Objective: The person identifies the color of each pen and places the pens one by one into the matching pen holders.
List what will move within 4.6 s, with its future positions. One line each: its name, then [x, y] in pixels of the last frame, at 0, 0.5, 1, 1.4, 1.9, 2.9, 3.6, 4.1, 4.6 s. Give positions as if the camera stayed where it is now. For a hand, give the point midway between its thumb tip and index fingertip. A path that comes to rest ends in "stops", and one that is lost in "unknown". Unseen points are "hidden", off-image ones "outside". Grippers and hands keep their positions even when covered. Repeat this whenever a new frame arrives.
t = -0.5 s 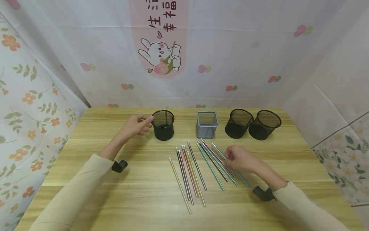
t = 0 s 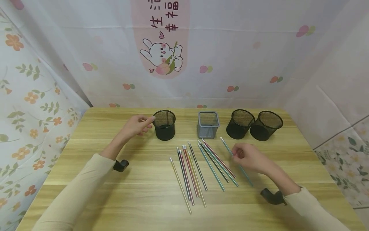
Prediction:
teal pencil: [236, 161] [243, 153] [256, 138] [264, 130] [269, 124] [286, 111] [290, 106] stops
right hand: [236, 158] [243, 150] [258, 135] [266, 126] [272, 123] [288, 110] [292, 106] stops

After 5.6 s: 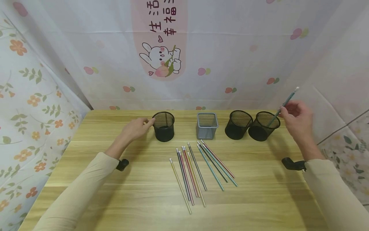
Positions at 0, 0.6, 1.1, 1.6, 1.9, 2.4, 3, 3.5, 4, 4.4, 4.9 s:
teal pencil: [283, 107] [270, 115] [261, 116] stops
right hand: [285, 107] [274, 115] [273, 115] [261, 121] [252, 125] [236, 137] [222, 152] [219, 157] [219, 157] stops

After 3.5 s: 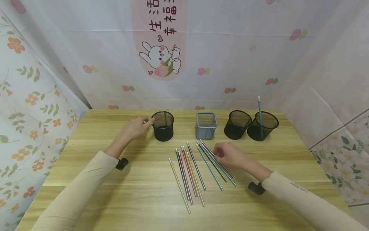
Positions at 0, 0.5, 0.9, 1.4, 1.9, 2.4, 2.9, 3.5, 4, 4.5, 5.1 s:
red pencil: [217, 158] [217, 158] [218, 158] [220, 158] [222, 157] [223, 156] [224, 152] [231, 145] [236, 139] [242, 127] [250, 114]
right hand: [218, 157] [218, 156] [220, 157] [220, 159] [222, 157] [224, 156] [226, 152] [234, 145] [238, 139] [245, 129] [253, 116]

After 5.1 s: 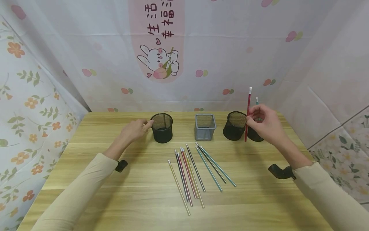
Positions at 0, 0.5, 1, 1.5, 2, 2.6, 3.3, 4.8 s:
red pencil: [248, 115] [252, 107] [246, 103] [243, 106] [237, 115] [233, 118] stops
right hand: [251, 116] [255, 108] [250, 105] [246, 107] [242, 112] [239, 119] [226, 134] [217, 159]

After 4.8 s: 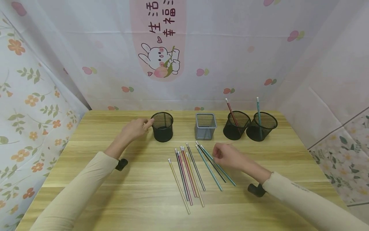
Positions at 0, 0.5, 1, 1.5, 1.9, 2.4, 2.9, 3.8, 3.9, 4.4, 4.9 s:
teal pencil: [219, 166] [219, 165] [221, 165] [224, 166] [227, 165] [230, 162] [234, 160] [240, 153] [241, 151] [246, 144] [253, 137]
right hand: [217, 158] [217, 158] [218, 159] [218, 161] [221, 160] [227, 158] [231, 155] [239, 147] [240, 146] [245, 138] [253, 131]

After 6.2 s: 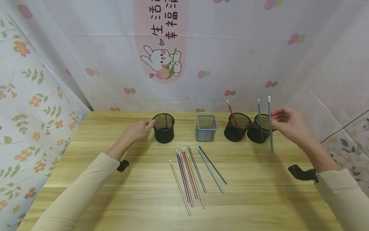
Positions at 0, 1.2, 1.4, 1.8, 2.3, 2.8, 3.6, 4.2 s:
teal pencil: [271, 124] [278, 108] [279, 106] [279, 106] [270, 116] [260, 121] stops
right hand: [274, 119] [284, 104] [284, 103] [285, 103] [276, 112] [275, 114] [235, 139] [216, 154]

